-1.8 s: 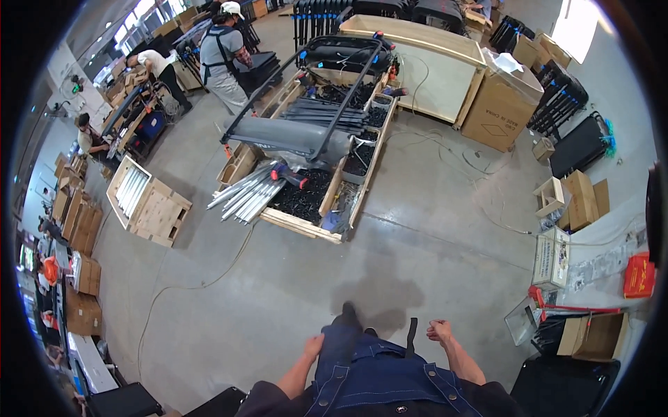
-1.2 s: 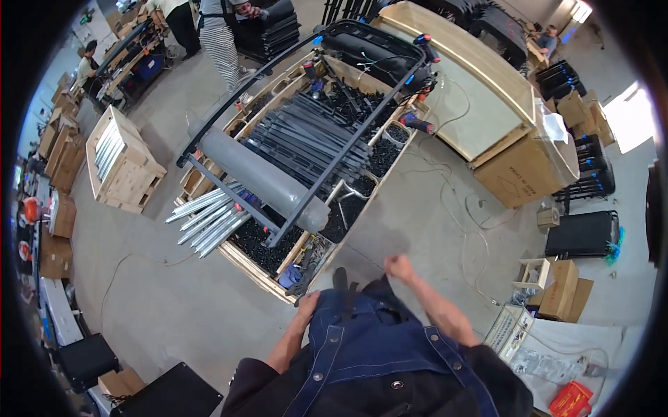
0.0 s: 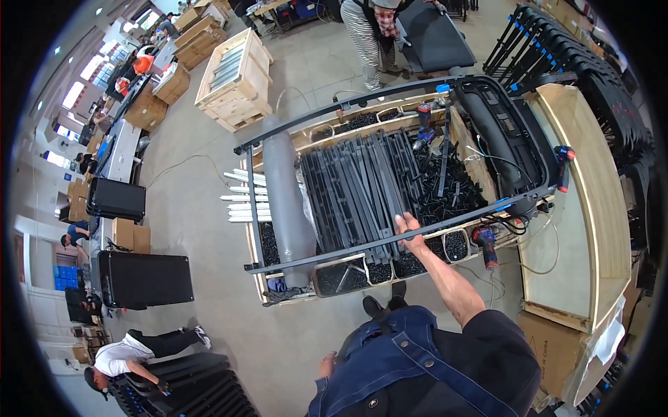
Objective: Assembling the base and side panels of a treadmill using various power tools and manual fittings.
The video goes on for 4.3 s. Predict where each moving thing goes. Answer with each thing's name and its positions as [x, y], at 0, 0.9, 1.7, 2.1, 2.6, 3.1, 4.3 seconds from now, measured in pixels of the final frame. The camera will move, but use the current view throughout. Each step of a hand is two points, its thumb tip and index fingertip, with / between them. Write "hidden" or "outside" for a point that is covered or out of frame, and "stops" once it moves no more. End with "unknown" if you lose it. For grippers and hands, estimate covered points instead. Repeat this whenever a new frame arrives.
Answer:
black metal crossbar: [398, 203] [437, 305] [390, 166] [374, 185] [377, 198] [384, 215] hidden
treadmill deck with dark gray belt: hidden [363, 138] [363, 138] [363, 138] [363, 138] [366, 151] [367, 175]
left hand: [334, 355]/[337, 353] [401, 252]/[411, 249] [398, 204]/[397, 209] [355, 224]/[352, 222] [232, 188]/[264, 177] [275, 200]/[279, 197] [292, 257]/[305, 261]
right hand: [398, 216]/[398, 223] [460, 359]/[467, 350] [403, 193]/[401, 176] [375, 197]/[376, 177] [376, 201]/[379, 186] [379, 202]/[383, 191] [520, 185]/[516, 195]

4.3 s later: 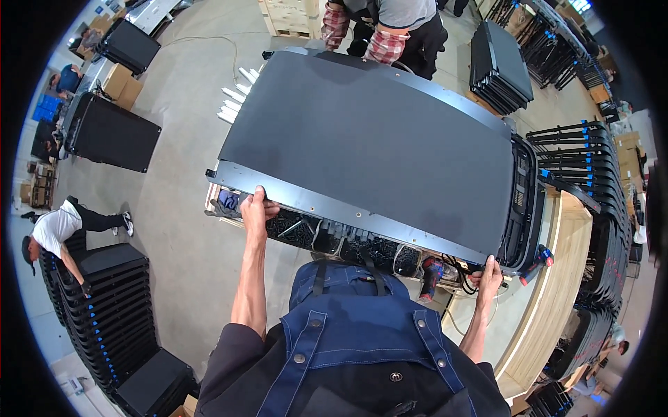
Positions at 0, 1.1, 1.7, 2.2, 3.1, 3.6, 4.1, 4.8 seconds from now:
treadmill deck with dark gray belt: [371, 151] [397, 158] [386, 150] [367, 148] stops
black pneumatic screwdriver: hidden [498, 282] [498, 282] [498, 282] [509, 303] [508, 355] [459, 281] [454, 254]
small black bolt: hidden hidden hidden hidden hidden hidden [333, 247] [391, 262]
left hand: [258, 186]/[267, 196] [255, 179]/[264, 176] [236, 166]/[251, 165] [295, 235]/[299, 252] [297, 257]/[294, 259] [303, 237]/[301, 236] [329, 246]/[331, 244] [385, 266]/[385, 258]
right hand: [494, 256]/[484, 260] [483, 254]/[475, 258] [476, 263]/[475, 258] [497, 285]/[498, 282] [508, 299]/[508, 298] [528, 356]/[522, 337] [473, 271]/[475, 250] [468, 241]/[466, 226]

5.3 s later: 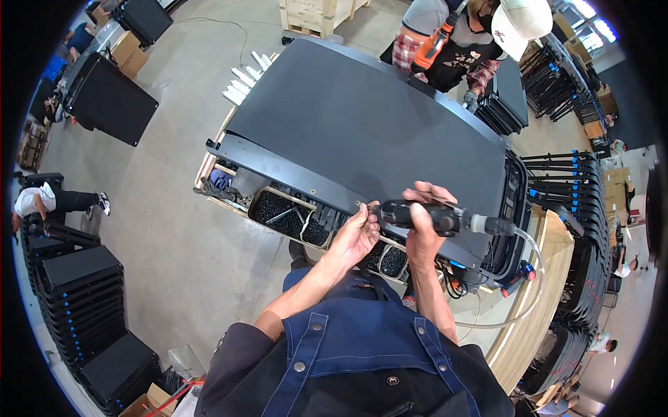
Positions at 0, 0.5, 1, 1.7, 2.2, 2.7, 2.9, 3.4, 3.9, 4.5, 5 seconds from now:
black pneumatic screwdriver: [433, 217] [370, 181] [382, 193] stops
L-shaped metal socket wrench: [282, 216] [282, 216] [282, 216] [295, 214] [279, 266] [315, 279] [332, 275] [336, 279] [349, 241] [353, 236] [350, 233]
small metal nut: hidden hidden hidden hidden [316, 239] [332, 245] [343, 248] hidden hidden hidden hidden
left hand: [362, 205]/[374, 208] [319, 188]/[321, 192] [324, 192]/[321, 195] [290, 217]/[288, 211] [291, 251]/[297, 243] [325, 248]/[330, 247] [338, 254]/[336, 247] [350, 244]/[349, 247] [363, 205]/[365, 209] [365, 211]/[363, 208] [367, 212]/[364, 199]
right hand: [415, 208]/[435, 188] [348, 197]/[346, 177] [363, 197]/[377, 170] [316, 244]/[317, 236] [314, 241]/[317, 239] [338, 251]/[339, 242] [347, 255]/[350, 247] [370, 247]/[368, 240] [371, 219]/[365, 156] [366, 206]/[378, 178] [368, 208]/[380, 185]

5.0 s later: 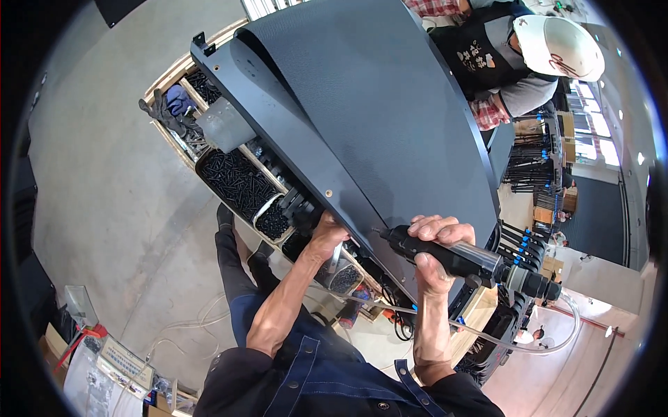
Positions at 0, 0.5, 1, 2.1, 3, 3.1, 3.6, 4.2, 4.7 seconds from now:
black pneumatic screwdriver: [454, 257] [435, 242] [466, 255] [417, 341] [406, 325] [405, 335] [411, 330] stops
orange pneumatic screwdriver: hidden hidden hidden [414, 326] [414, 326] [414, 326] [414, 326] [398, 335] [427, 394]
L-shaped metal socket wrench: [336, 253] [294, 215] [254, 189] [243, 195] stops
left hand: [355, 229]/[358, 212] [321, 219]/[318, 215] [267, 193]/[267, 186] [270, 249]/[269, 257] [302, 279]/[292, 277] [292, 266]/[287, 266] [306, 250]/[302, 237] [294, 248]/[296, 239] [305, 252]/[311, 254]
right hand: [416, 260]/[444, 238] [404, 231]/[438, 206] [453, 243]/[474, 225] [410, 335]/[412, 339] [398, 325]/[402, 325] [398, 332]/[400, 331] [377, 332]/[382, 329] [380, 326]/[383, 325] [431, 407]/[426, 390]

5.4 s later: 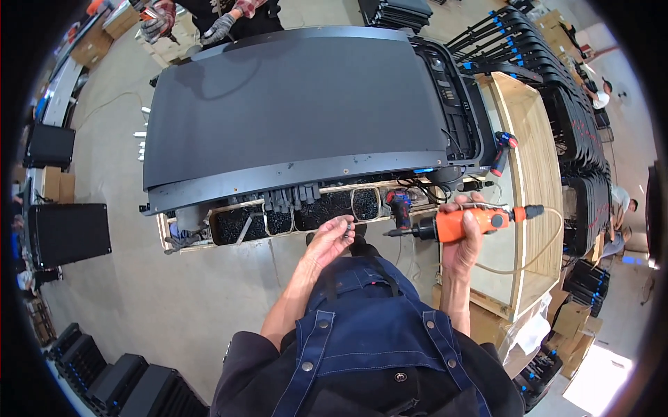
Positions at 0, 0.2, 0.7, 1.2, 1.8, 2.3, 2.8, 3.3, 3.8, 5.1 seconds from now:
orange pneumatic screwdriver: [464, 223] [462, 217] [491, 189] [518, 154] [488, 135] [480, 142] [502, 144] [481, 153] [417, 151] [366, 160]
handful of small black screws: [348, 227] [361, 234] [398, 207] [435, 182] [422, 197] [422, 193] [404, 186] [391, 190] [356, 185] [312, 210]
left hand: [342, 221]/[350, 218] [356, 223]/[363, 222] [397, 202]/[398, 205] [432, 164]/[441, 170] [419, 189]/[424, 189] [419, 188]/[424, 187] [398, 184]/[404, 182] [386, 187]/[390, 185] [350, 176]/[359, 179] [299, 198]/[311, 200]
right hand: [469, 215]/[475, 194] [460, 206]/[466, 188] [477, 187]/[483, 174] [490, 162]/[505, 148] [455, 152]/[464, 130] [451, 153]/[460, 135] [486, 148]/[489, 122] [471, 152]/[472, 132] [392, 164]/[413, 138] [365, 172]/[372, 132]

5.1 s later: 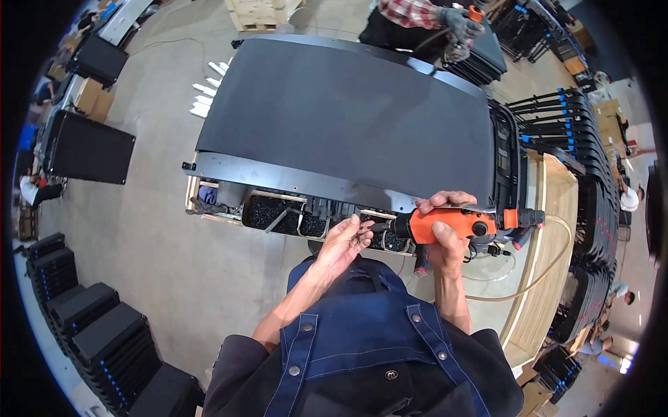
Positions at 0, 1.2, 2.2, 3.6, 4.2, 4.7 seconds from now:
orange pneumatic screwdriver: [451, 225] [306, 180] [305, 169] [184, 159] [174, 154] [172, 160]
handful of small black screws: [361, 231] [311, 208] [276, 207] [223, 184] [224, 198] [216, 207]
left hand: [354, 216]/[362, 221] [301, 193]/[317, 197] [264, 206]/[276, 203] [215, 175]/[225, 174] [218, 190]/[227, 188] [213, 204]/[222, 199]
right hand: [436, 227]/[453, 196] [281, 183]/[283, 160] [289, 179]/[301, 141] [175, 169]/[185, 138] [172, 171]/[164, 151] [171, 178]/[163, 155]

